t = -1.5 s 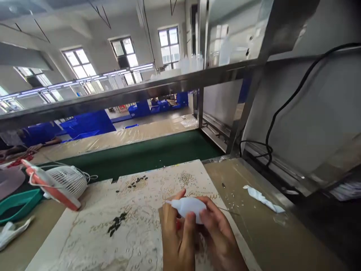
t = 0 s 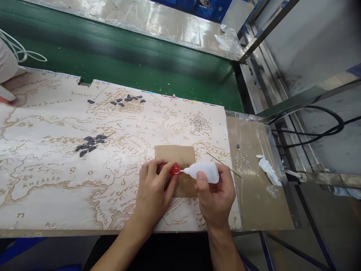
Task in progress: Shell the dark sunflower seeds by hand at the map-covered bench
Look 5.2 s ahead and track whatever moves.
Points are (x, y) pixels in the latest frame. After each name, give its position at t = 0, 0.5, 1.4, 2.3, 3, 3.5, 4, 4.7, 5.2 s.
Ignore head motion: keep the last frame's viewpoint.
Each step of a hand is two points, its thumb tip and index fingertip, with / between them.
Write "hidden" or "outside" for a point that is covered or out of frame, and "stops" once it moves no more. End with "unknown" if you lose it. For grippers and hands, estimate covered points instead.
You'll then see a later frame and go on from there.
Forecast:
right hand: (197, 170)/(203, 170) (194, 172)/(201, 170) (195, 172)/(201, 170) (193, 173)/(201, 172) (190, 172)/(198, 170) (191, 171)/(200, 168) (193, 171)/(201, 169) stops

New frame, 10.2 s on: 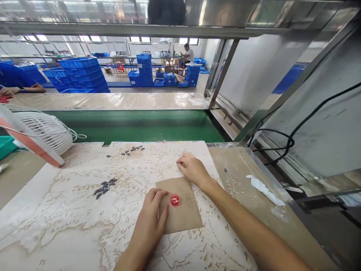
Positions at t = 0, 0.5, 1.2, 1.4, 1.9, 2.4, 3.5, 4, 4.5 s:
left hand: (164, 203)/(169, 194) (149, 187)/(151, 179) (163, 191)/(165, 192) (174, 198)/(173, 197) (175, 210)/(174, 208) (167, 185)/(166, 182) (166, 185)/(165, 183) unknown
right hand: (179, 163)/(176, 165) (177, 165)/(175, 171) (160, 192)/(164, 191) (173, 198)/(174, 200) (169, 212)/(175, 212) (223, 249)/(229, 251) (221, 221)/(226, 222) (223, 222)/(228, 228) (228, 226)/(236, 236)

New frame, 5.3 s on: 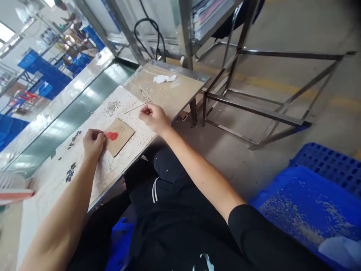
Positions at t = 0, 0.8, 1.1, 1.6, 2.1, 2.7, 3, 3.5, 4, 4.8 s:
left hand: (104, 132)/(101, 133) (101, 138)/(102, 138) (99, 138)/(101, 137) (103, 140)/(102, 135) (104, 138)/(104, 135) (104, 138)/(105, 136) (102, 138)/(103, 135) (88, 137)/(90, 133) (81, 136)/(83, 134) (90, 135)/(90, 135)
right hand: (136, 116)/(140, 117) (132, 121)/(139, 123) (130, 122)/(137, 123) (100, 126)/(99, 128) (107, 131)/(101, 133) (106, 134)/(102, 137) (107, 133)/(102, 137) (109, 121)/(109, 123) (111, 125)/(112, 128) (112, 126)/(112, 128)

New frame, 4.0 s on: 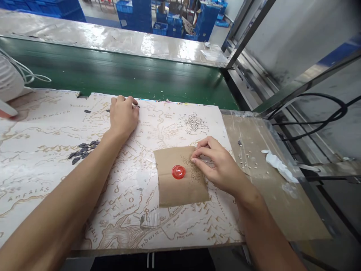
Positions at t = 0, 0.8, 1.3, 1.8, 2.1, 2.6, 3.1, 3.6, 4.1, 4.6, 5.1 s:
single dark sunflower seed: (137, 106) (151, 123) (184, 151) (182, 153) (182, 154) (181, 154) (181, 154) (161, 138) (100, 144) hidden hidden
left hand: (137, 108)/(138, 106) (151, 128)/(152, 127) (183, 154)/(180, 151) (183, 154)/(181, 153) (183, 154)/(181, 154) (183, 155)/(180, 155) (183, 155)/(178, 155) (161, 141)/(157, 140) (100, 146)/(97, 145) (119, 106)/(99, 101) (146, 112)/(138, 103)
right hand: (195, 158)/(193, 162) (195, 160)/(195, 165) (187, 149)/(190, 151) (183, 152)/(186, 153) (182, 152)/(185, 153) (182, 152)/(184, 154) (182, 152)/(182, 154) (203, 140)/(199, 139) (190, 129)/(184, 125) (195, 135)/(190, 133) (208, 135)/(203, 135)

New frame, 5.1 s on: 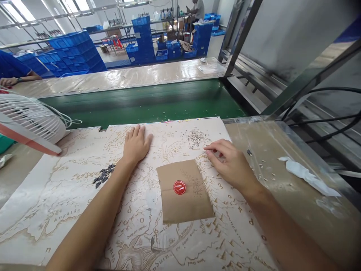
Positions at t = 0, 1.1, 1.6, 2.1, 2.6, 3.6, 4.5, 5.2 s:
tiny pale seed kernel: hidden hidden (172, 157) (185, 194) (186, 194) (188, 197) (184, 198) (176, 190)
left hand: (151, 134)/(145, 127) (155, 155)/(158, 156) (171, 161)/(172, 160) (165, 161)/(165, 161) (166, 164)/(167, 164) (167, 169)/(168, 168) (180, 204)/(186, 207) (178, 192)/(176, 193)
right hand: (208, 150)/(203, 151) (189, 147)/(187, 151) (174, 157)/(171, 155) (188, 163)/(184, 165) (191, 198)/(188, 198) (193, 198)/(187, 199) (180, 202)/(184, 201) (176, 189)/(174, 191)

